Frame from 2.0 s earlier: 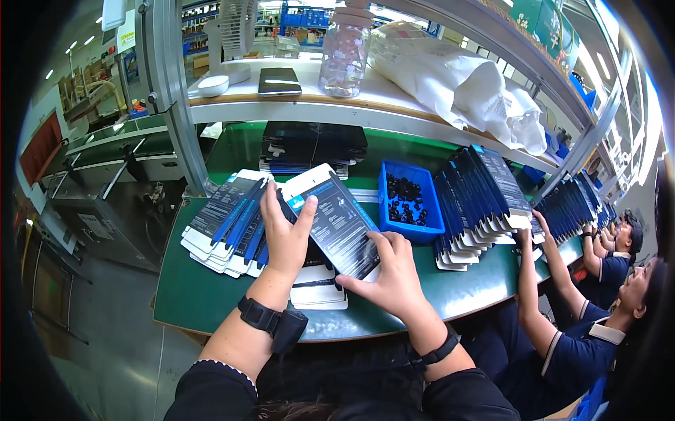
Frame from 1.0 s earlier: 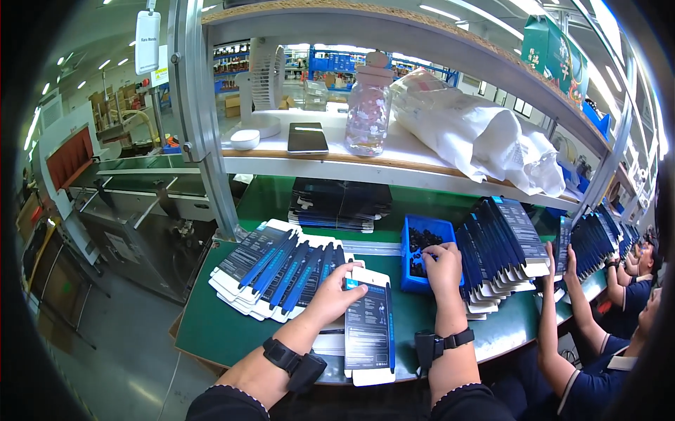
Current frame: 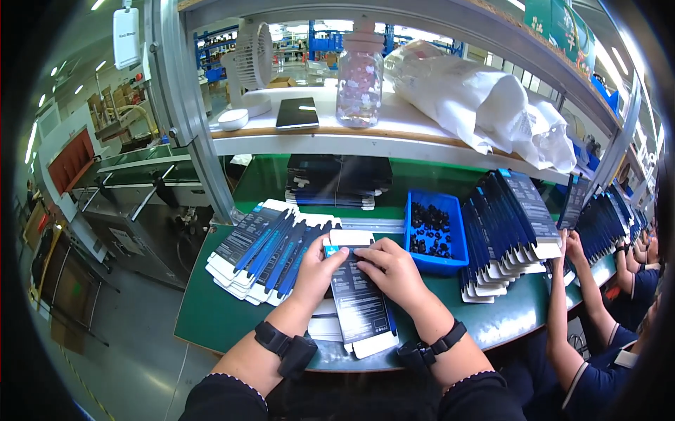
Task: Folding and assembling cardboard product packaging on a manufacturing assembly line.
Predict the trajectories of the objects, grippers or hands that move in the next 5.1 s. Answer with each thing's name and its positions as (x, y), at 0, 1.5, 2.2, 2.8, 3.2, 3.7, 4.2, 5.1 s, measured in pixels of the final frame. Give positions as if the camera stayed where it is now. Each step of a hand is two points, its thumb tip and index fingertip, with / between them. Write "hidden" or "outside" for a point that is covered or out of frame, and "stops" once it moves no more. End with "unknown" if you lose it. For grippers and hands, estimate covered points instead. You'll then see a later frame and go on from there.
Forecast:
dark blue printed packaging box: (361, 295) (360, 325) (351, 314) (345, 311) (346, 313) (348, 311) (350, 318) (375, 329)
left hand: (345, 250)/(343, 236) (357, 275)/(360, 263) (350, 266)/(359, 258) (346, 264)/(357, 254) (341, 268)/(355, 246) (341, 267)/(353, 243) (347, 275)/(356, 250) (357, 277)/(363, 273)
right hand: (362, 264)/(363, 255) (368, 263)/(373, 266) (366, 258)/(372, 260) (367, 254)/(368, 253) (359, 256)/(366, 250) (362, 259)/(365, 257) (363, 264)/(365, 260) (364, 269)/(365, 272)

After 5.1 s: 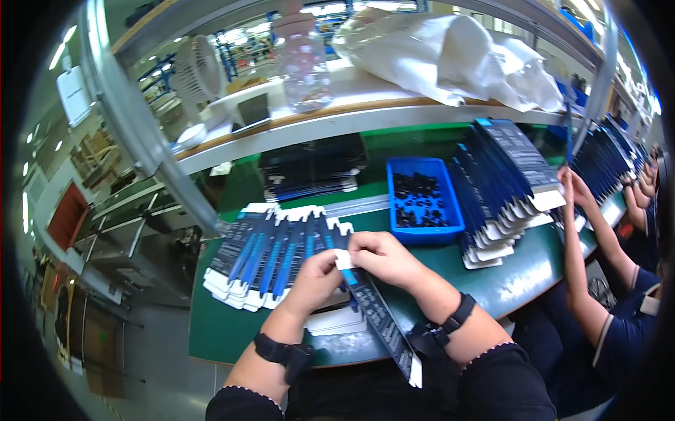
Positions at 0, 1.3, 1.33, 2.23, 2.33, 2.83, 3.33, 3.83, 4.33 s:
dark blue printed packaging box: (378, 316) (380, 233) (380, 231) (368, 258) (374, 262) (381, 273) (359, 277) (360, 291) (362, 298)
small black plastic hook: hidden (407, 174) (408, 174) (342, 205) (343, 211) (350, 218) (351, 220) hidden hidden
left hand: (349, 265)/(355, 260) (336, 265)/(395, 267) (346, 269)/(392, 264) (323, 234)/(313, 216) (326, 235)/(321, 222) (327, 234)/(331, 230) (324, 235)/(323, 224) (336, 241)/(339, 228) (344, 245)/(350, 232)
right hand: (353, 256)/(356, 259) (429, 182)/(423, 176) (430, 181)/(419, 175) (374, 229)/(375, 196) (376, 228)/(373, 196) (378, 221)/(378, 207) (374, 232)/(380, 213) (371, 233)/(365, 212) (373, 243)/(360, 234)

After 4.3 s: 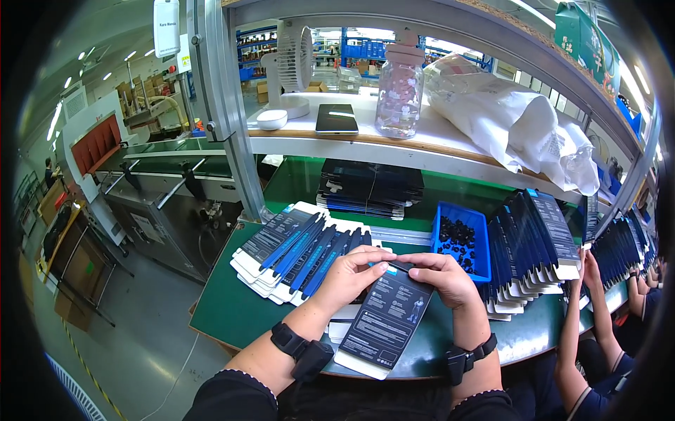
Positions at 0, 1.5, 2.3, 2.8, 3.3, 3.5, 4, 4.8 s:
dark blue printed packaging box: (387, 318) (414, 272) (409, 266) (413, 255) (401, 249) (393, 246) (404, 251) hidden
left hand: (386, 267)/(394, 256) (397, 304)/(403, 249) (399, 301)/(401, 244) (404, 291)/(401, 234) (389, 289)/(387, 233) (384, 287)/(380, 233) (386, 291)/(392, 239) (365, 254)/(356, 231)
right hand: (413, 272)/(402, 260) (456, 247)/(447, 230) (441, 252)/(437, 218) (450, 244)/(451, 224) (423, 252)/(449, 223) (421, 250)/(435, 232) (435, 246)/(432, 259) (587, 389)/(612, 320)

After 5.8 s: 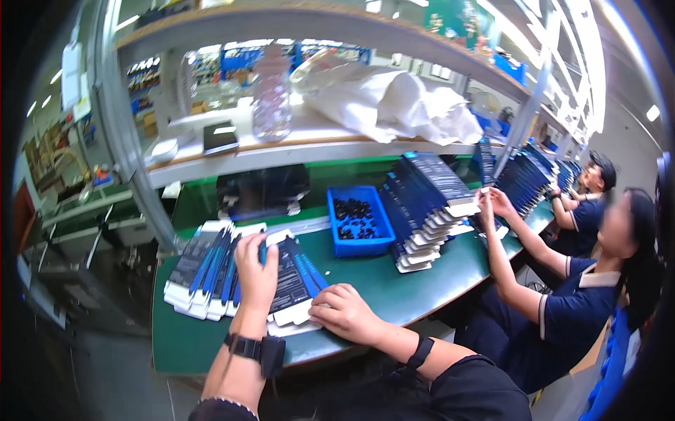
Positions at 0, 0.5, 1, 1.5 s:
dark blue printed packaging box: (287, 282) (286, 279) (305, 265) (308, 245)
right hand: (317, 319)/(316, 313) (282, 292)/(311, 262) (320, 255)/(326, 247) (331, 237)/(329, 232)

